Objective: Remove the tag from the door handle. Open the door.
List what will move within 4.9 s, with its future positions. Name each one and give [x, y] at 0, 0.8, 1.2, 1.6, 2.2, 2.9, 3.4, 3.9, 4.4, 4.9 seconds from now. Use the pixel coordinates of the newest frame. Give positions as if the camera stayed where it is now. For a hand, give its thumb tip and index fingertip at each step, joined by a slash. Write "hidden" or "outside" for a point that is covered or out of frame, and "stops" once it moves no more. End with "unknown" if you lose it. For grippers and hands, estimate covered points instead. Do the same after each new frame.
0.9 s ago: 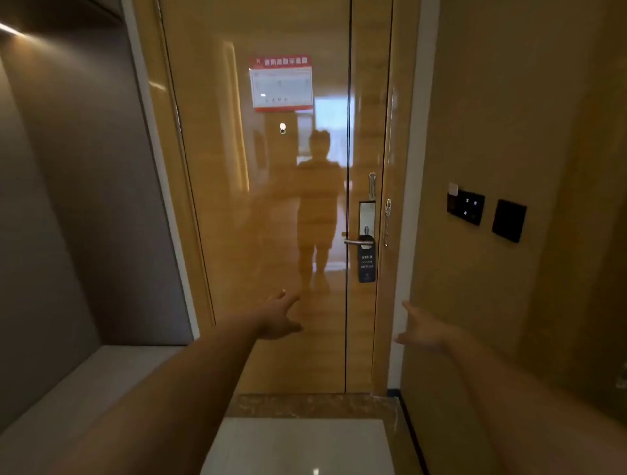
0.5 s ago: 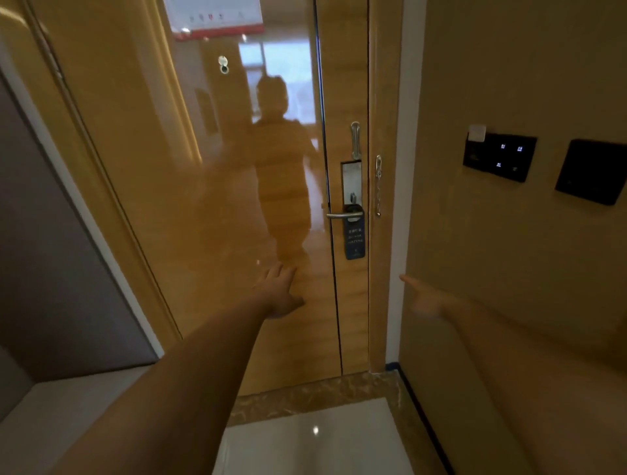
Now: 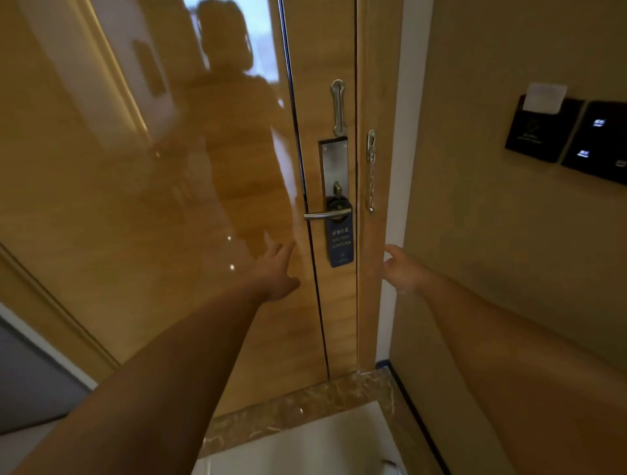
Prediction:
dark do-not-disturb tag: [340, 236] [337, 239] [345, 244] [290, 244] [374, 247] [375, 244] [379, 257] [397, 322] outside outside
glossy wooden door: [206, 196] [206, 196] [206, 196] [206, 196] [256, 174] [264, 176] [243, 180] [212, 190] [171, 286] outside
left hand: [299, 281]/[291, 239] [319, 221]/[319, 222] [306, 225]/[312, 214] [266, 222]/[271, 219] [334, 203]/[326, 218] [345, 202]/[350, 226] [352, 229]/[355, 248] [369, 277]/[348, 305] outside outside
right hand: [369, 269]/[374, 249] [342, 231]/[342, 227] [341, 221]/[350, 221] [294, 221]/[293, 224] [377, 208]/[368, 219] [369, 211]/[363, 220] [367, 226]/[359, 236] [386, 285]/[376, 295] outside outside

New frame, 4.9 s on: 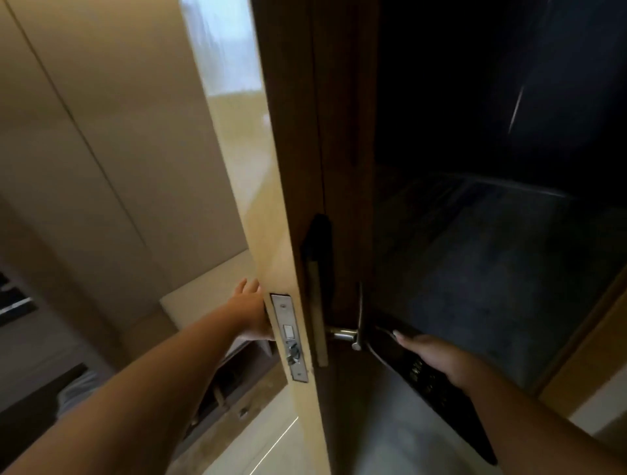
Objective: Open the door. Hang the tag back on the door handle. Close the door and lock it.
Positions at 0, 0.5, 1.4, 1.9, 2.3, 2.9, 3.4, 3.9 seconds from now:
dark do-not-disturb tag: [431, 387] [327, 325] [247, 363] [268, 353] [268, 353] hidden hidden hidden
glossy wooden door: [313, 215] [267, 212] [270, 212] [285, 212] [321, 213] [426, 194] [467, 133] [495, 159]
left hand: [281, 334]/[278, 300] [154, 251]/[172, 251] [167, 256]/[162, 269] [167, 260]/[189, 273] [249, 262]/[260, 276] [439, 285]/[448, 263] [521, 312]/[522, 293] [601, 294]/[578, 282]
right hand: [390, 333]/[395, 353] [310, 274]/[312, 296] [243, 323]/[257, 344] [299, 318]/[306, 315] [360, 270]/[353, 280] [562, 234]/[533, 234] outside outside

